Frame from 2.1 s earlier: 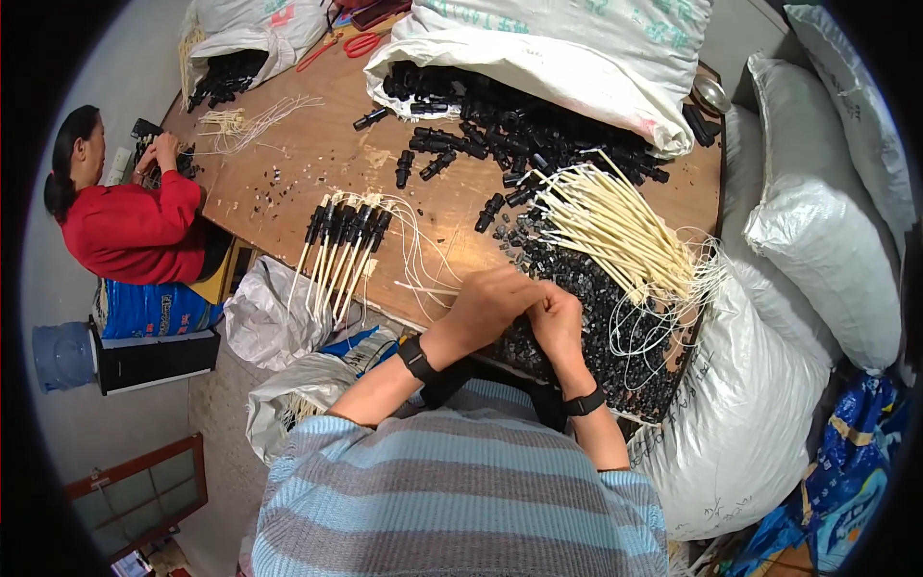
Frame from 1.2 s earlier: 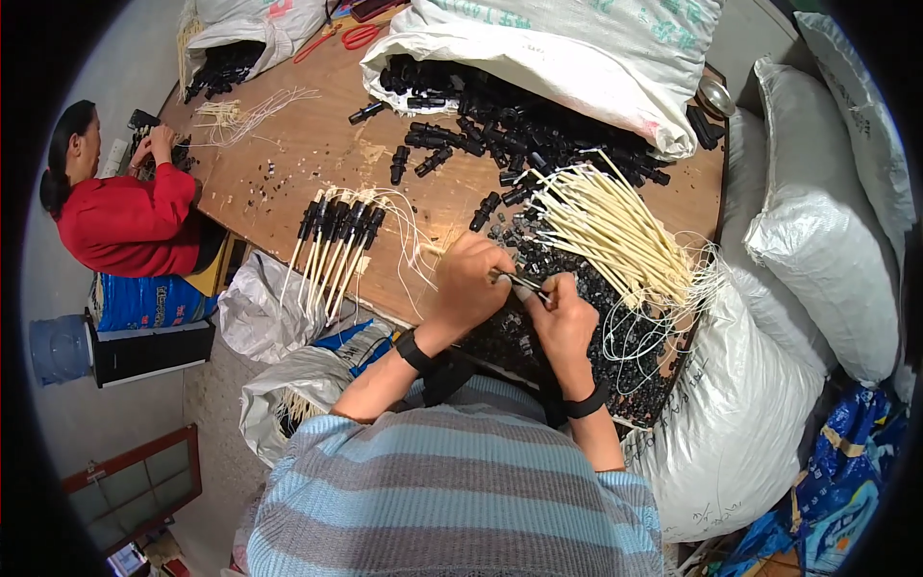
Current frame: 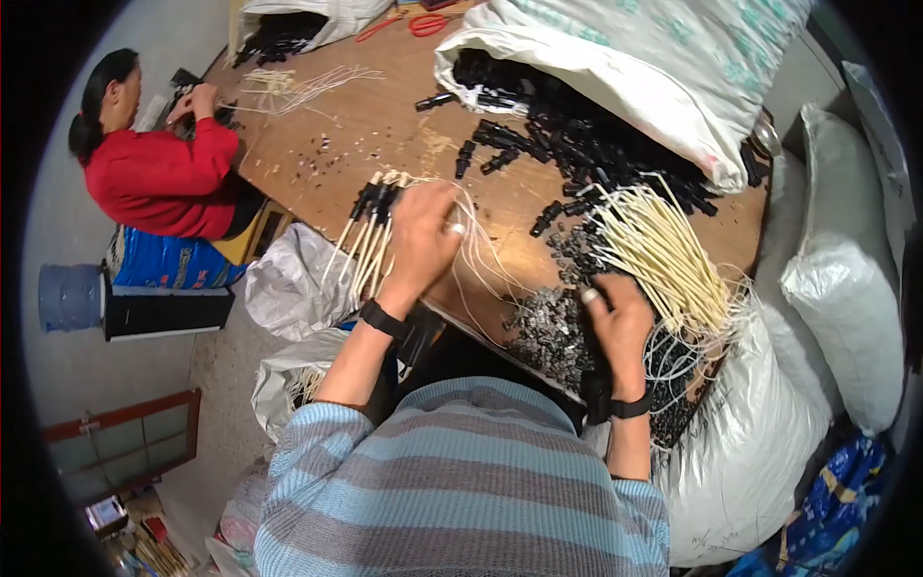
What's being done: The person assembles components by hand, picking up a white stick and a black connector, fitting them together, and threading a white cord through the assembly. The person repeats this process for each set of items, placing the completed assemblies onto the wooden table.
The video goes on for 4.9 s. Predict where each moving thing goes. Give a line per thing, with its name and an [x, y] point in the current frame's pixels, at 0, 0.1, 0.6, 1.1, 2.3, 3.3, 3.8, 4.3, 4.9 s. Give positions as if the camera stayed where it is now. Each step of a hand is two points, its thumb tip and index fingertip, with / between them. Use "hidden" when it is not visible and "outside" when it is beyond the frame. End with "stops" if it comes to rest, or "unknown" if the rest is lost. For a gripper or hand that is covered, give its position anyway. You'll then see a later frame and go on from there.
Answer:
black plastic connector: [547, 218] [547, 218] [530, 234] [539, 269] [545, 281] [559, 298] [566, 306] [570, 302] [562, 293]
cream stick with white cord: hidden hidden [591, 258] [582, 292] [466, 277] [469, 295] [522, 295] [541, 293] [482, 265]
left hand: [458, 224]/[458, 194] [509, 234]/[521, 209] [518, 242]/[537, 223] [540, 274]/[558, 266] [528, 287]/[552, 270] [554, 302]/[566, 299] [485, 244]/[493, 232] [542, 271]/[558, 266] [547, 284]/[557, 280]
right hand: [594, 294]/[601, 281] [642, 289]/[648, 282] [617, 297]/[618, 286] [610, 312]/[622, 292] [580, 308]/[580, 302] [564, 315]/[562, 305] [580, 309]/[578, 305] [582, 300]/[579, 300] [571, 306]/[582, 297]

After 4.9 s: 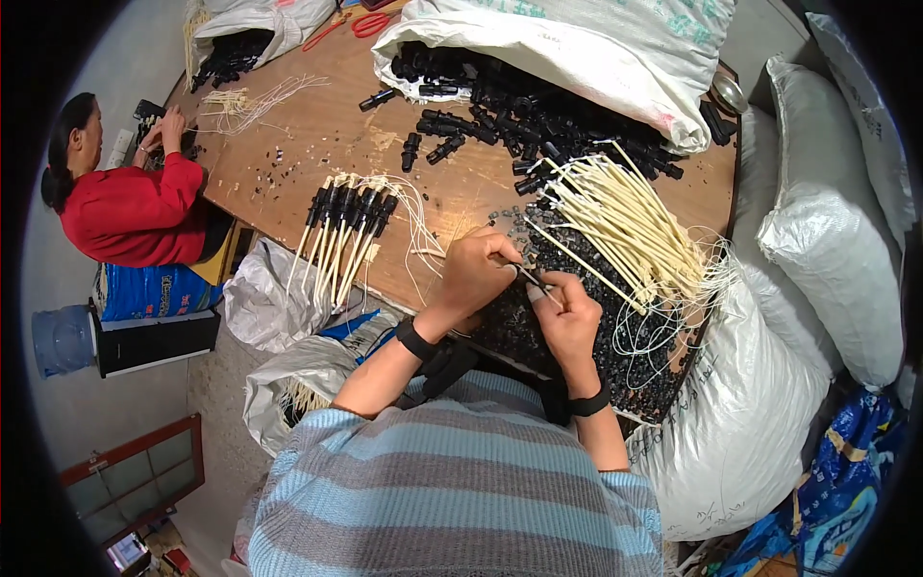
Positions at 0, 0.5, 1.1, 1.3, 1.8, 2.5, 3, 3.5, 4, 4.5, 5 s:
black plastic connector: [522, 274] [531, 280] [486, 252] hidden hidden hidden hidden hidden hidden hidden hidden
cream stick with white cord: [437, 255] [444, 272] [395, 272] hidden hidden hidden hidden hidden hidden hidden hidden
black plastic connector: hidden hidden hidden hidden hidden [506, 194] [488, 209] [469, 225] [503, 253] [499, 261] [496, 269]
cream stick with white cord: [583, 264] [583, 264] [583, 264] [583, 264] [560, 248] [554, 239] [532, 270] [483, 215] [413, 264] [424, 264] [425, 260]
left hand: [507, 267]/[516, 261] [523, 292]/[544, 271] [469, 255]/[477, 241] [373, 212]/[368, 195] [497, 194]/[517, 186] [490, 194]/[512, 181] [500, 257]/[524, 253] [482, 240]/[486, 225] [485, 262]/[507, 241] [500, 281]/[522, 267] [509, 279]/[513, 259]
right hand: [533, 286]/[543, 275] [560, 294]/[555, 276] [530, 268]/[544, 242] [507, 290]/[512, 258] [604, 284]/[608, 277] [577, 288]/[576, 271] [554, 300]/[549, 267] [599, 284]/[602, 295] [538, 280]/[537, 269] [526, 282]/[523, 268] [529, 280]/[528, 266]

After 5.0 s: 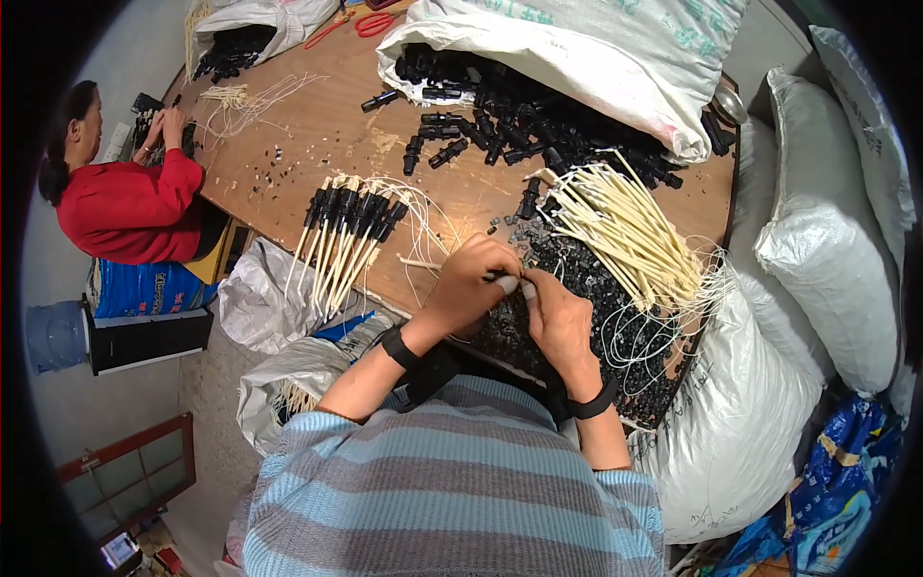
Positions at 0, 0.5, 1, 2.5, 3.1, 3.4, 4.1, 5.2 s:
black plastic connector: [498, 276] [516, 284] [531, 291] [526, 283] [506, 272] [518, 274] hidden hidden
cream stick with white cord: [428, 265] [415, 275] [492, 287] [448, 274] [409, 286] [392, 279] hidden hidden
black plastic connector: [529, 199] [529, 199] [529, 199] [529, 199] [529, 199] [529, 199] [529, 199] [491, 256]
left hand: [510, 285]/[515, 266] [497, 294]/[501, 291] [482, 230]/[496, 216] [514, 297]/[541, 275] [503, 283]/[512, 266] [503, 288]/[514, 266] [426, 221]/[435, 194] [485, 250]/[513, 239]
right hand: [530, 287]/[529, 273] [516, 298]/[510, 280] [545, 288]/[545, 288] [570, 293]/[561, 275] [535, 299]/[524, 272] [514, 284]/[524, 277] [548, 282]/[551, 271] [559, 288]/[556, 277]

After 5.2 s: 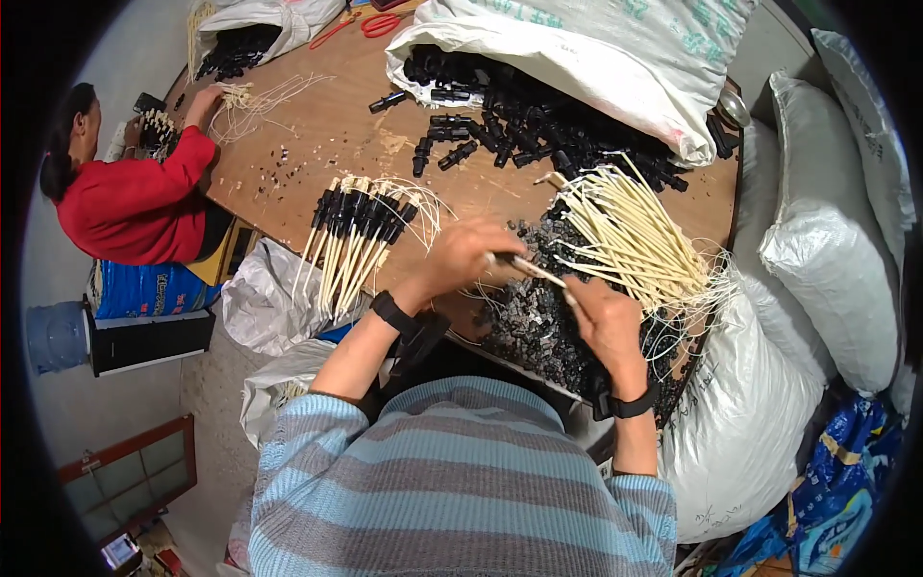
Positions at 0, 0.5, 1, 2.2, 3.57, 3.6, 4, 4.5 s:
black plastic connector: [502, 258] [471, 240] [515, 252] [528, 281] hidden hidden [542, 283] [546, 289]
cream stick with white cord: [541, 273] [492, 232] [541, 233] [437, 281] [473, 266] [477, 267] [467, 272] [453, 280]
left hand: [496, 253]/[524, 241] [489, 261]/[495, 252] [523, 274]/[533, 259] [507, 290]/[532, 268] [540, 278]/[561, 264] [547, 284]/[570, 274] [536, 282]/[546, 269] [534, 298]/[557, 274]
right hand: [569, 291]/[566, 280] [611, 296]/[613, 297] [553, 295]/[559, 288] [553, 300]/[553, 289] [563, 281]/[559, 280] [561, 280]/[555, 277] [554, 282]/[555, 274] [581, 297]/[576, 275]

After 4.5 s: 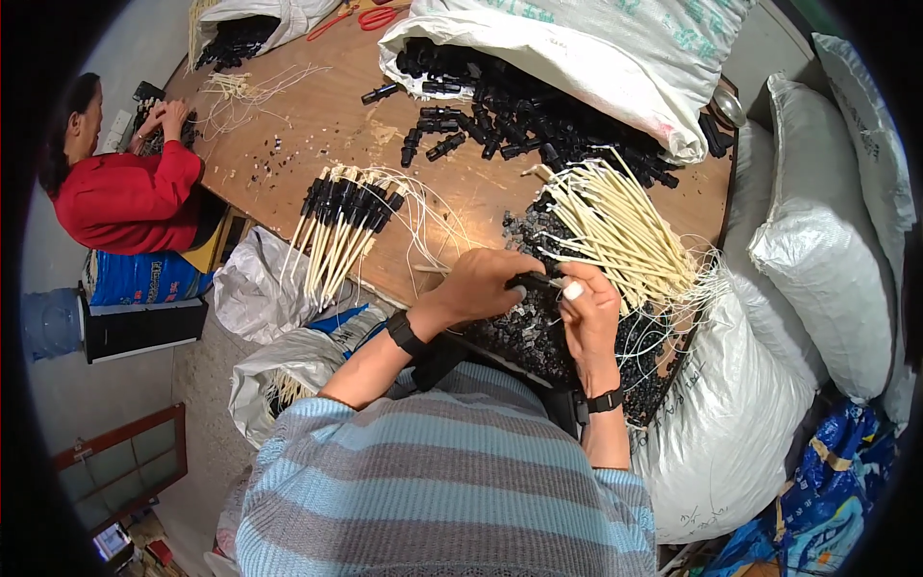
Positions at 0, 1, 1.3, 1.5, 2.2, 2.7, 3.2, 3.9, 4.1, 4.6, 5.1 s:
black plastic connector: [528, 280] [364, 182] [356, 180] stops
cream stick with white cord: [436, 270] [366, 159] [346, 226] stops
black plastic connector: hidden hidden hidden [521, 212] [495, 215] [495, 253] [491, 236] [514, 273] [514, 275] [515, 284] [516, 292]
cream stick with white cord: hidden hidden hidden hidden [549, 236] [541, 273] [522, 217] [421, 271] [424, 275] [415, 283] [478, 288]
left hand: [516, 289]/[539, 265] [377, 202]/[372, 175] [530, 216]/[548, 200] [516, 216]/[527, 201] [485, 225]/[497, 206] [501, 250]/[518, 249] [489, 255]/[494, 244] [489, 274]/[513, 257] [491, 278]/[517, 257] [498, 280]/[509, 270] [481, 217]/[486, 204]
right hand: [562, 288]/[558, 266] [519, 285]/[526, 258] [614, 267]/[622, 256] [627, 263]/[630, 257] [579, 273]/[577, 251] [575, 290]/[574, 270] [538, 300]/[543, 285] [531, 281]/[529, 274] [528, 284]/[527, 274] [517, 286]/[518, 275] [535, 290]/[532, 286]

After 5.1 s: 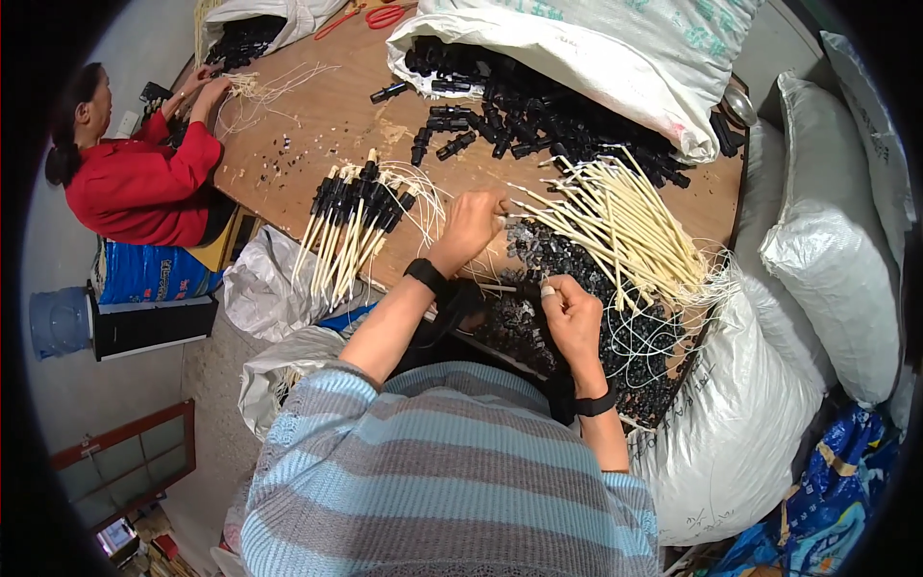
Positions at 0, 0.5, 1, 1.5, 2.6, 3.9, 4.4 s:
black plastic connector: [529, 291] [542, 290] [535, 278] [528, 264] hidden [332, 174] [318, 159]
cream stick with white cord: [492, 287] [497, 285] [480, 258] [460, 228] [432, 269] [325, 230] hidden
left hand: [495, 215]/[501, 202] [501, 218]/[518, 199] [534, 267]/[552, 265] [516, 258]/[525, 250] [511, 282]/[522, 265] [332, 189]/[326, 161] [356, 227]/[343, 160]
right hand: [549, 290]/[546, 286] [559, 285]/[558, 285] [552, 274]/[550, 270] [541, 282]/[545, 272] [530, 285]/[539, 277] [374, 278]/[352, 250] [379, 231]/[408, 189]

